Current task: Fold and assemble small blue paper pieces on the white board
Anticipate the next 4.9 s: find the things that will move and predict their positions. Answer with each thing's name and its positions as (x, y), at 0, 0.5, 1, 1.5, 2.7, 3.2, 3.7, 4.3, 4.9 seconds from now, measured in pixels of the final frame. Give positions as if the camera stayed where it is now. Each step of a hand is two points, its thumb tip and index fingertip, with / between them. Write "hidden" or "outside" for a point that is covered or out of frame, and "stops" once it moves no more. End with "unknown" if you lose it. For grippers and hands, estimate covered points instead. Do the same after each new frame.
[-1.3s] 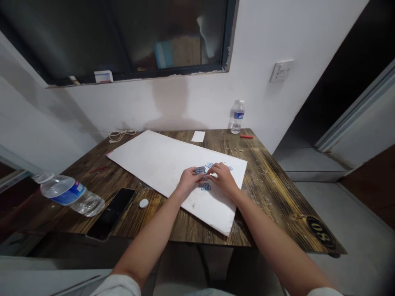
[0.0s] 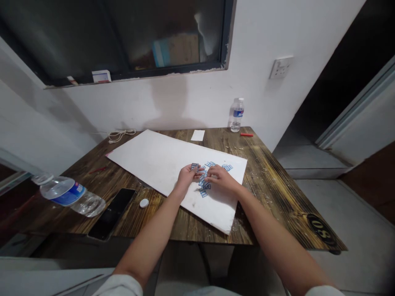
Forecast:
bunch of small blue paper pieces: (195, 167) (189, 164) (189, 165) (197, 169) (205, 169) stops
right hand: (204, 179)/(208, 181) (203, 199)/(199, 184) (208, 174)/(210, 179) (205, 172)/(205, 169) (208, 168)/(208, 169) (207, 169)/(207, 164) (210, 167)/(206, 163) (210, 167)/(207, 166) (209, 168)/(208, 167)

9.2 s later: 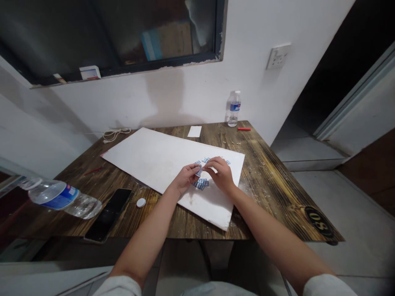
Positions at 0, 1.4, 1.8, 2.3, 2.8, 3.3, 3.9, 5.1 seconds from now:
bunch of small blue paper pieces: (199, 172) (190, 166) stops
small blue patterned paper piece: (228, 163) (228, 163) (228, 163) (226, 162) (223, 162) (223, 164) (223, 167) (220, 164)
left hand: (202, 168)/(201, 169) (192, 160)/(189, 164) (187, 156)/(186, 164) (183, 159)/(186, 163) (183, 160)/(185, 163) (183, 159)/(185, 163) (184, 159)/(185, 164) (187, 159)/(186, 165)
right hand: (203, 167)/(203, 170) (206, 167)/(205, 170) (209, 171)/(207, 168) (216, 171)/(215, 172) (222, 171)/(221, 174) (219, 173)/(219, 172) (220, 173)/(219, 169) (223, 172)/(225, 171)

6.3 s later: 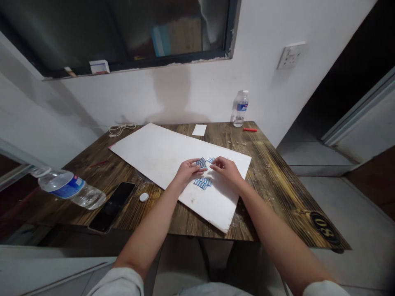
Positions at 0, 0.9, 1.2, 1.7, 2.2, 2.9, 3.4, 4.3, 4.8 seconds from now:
bunch of small blue paper pieces: (201, 163) (205, 165) (206, 162) (199, 160) (206, 161) (206, 164) (206, 168) (202, 175) (202, 178)
left hand: (202, 167)/(200, 160) (207, 167)/(206, 163) (206, 164)/(203, 162) (201, 160)/(197, 160) (201, 158)/(199, 163) (209, 166)/(206, 166) (205, 165)/(206, 167) (203, 171)/(205, 162) (203, 175)/(208, 168)
right hand: (210, 166)/(213, 166) (212, 165)/(213, 166) (215, 162)/(216, 163) (214, 160)/(218, 162) (213, 161)/(216, 163) (210, 166)/(212, 167) (209, 168)/(210, 168) (202, 190)/(201, 182) (204, 190)/(202, 183)

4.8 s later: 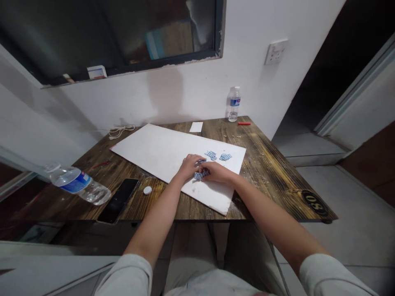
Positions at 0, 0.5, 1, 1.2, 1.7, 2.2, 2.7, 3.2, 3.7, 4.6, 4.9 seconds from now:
white rectangular board: (178, 157) (178, 157) (178, 157) (178, 157) (178, 157) (178, 157) (178, 157) (176, 157) (170, 158) stops
bunch of small blue paper pieces: (201, 169) (204, 165) (207, 157) (207, 163) (208, 166) (209, 167) (207, 164) (205, 160) (206, 160) (206, 162) (207, 158)
left hand: (201, 167)/(206, 160) (205, 167)/(207, 160) (203, 160)/(204, 154) (201, 156)/(202, 153) (203, 165)/(207, 154) (204, 157)/(205, 152) (208, 172)/(209, 157) (205, 163)/(208, 158) (198, 150)/(199, 145) (207, 166)/(207, 161) (206, 162)/(207, 159)
right hand: (203, 180)/(200, 174) (204, 173)/(205, 169) (212, 153)/(210, 152) (212, 152)/(209, 152) (211, 153)/(208, 152) (211, 150)/(207, 148) (210, 172)/(206, 158) (210, 162)/(208, 159) (215, 143)/(209, 144) (209, 165)/(205, 159) (209, 161)/(206, 157)

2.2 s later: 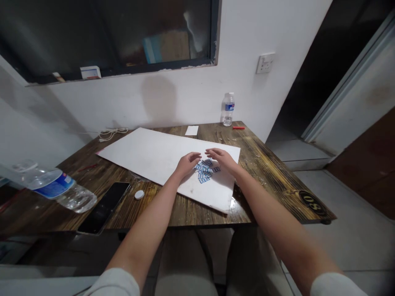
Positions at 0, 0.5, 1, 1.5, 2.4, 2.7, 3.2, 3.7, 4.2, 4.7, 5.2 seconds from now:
bunch of small blue paper pieces: (206, 169) (203, 167) (202, 162) (203, 162) (203, 165) (204, 161) (205, 160) (203, 169) (203, 169) (204, 167) (205, 165)
left hand: (200, 160)/(201, 155) (205, 175)/(206, 160) (201, 166)/(205, 160) (195, 151)/(196, 147) (204, 168)/(203, 163) (203, 165)/(204, 161) (193, 149)/(197, 142) (194, 153)/(197, 142) (207, 179)/(207, 162) (206, 172)/(205, 169) (204, 166)/(206, 167)
right hand: (208, 151)/(204, 150) (207, 175)/(202, 160) (207, 164)/(204, 162) (212, 144)/(206, 146) (206, 168)/(202, 162) (206, 163)/(202, 159) (211, 147)/(207, 142) (207, 156)/(207, 140) (206, 179)/(200, 158) (207, 177)/(202, 164) (207, 168)/(203, 162)

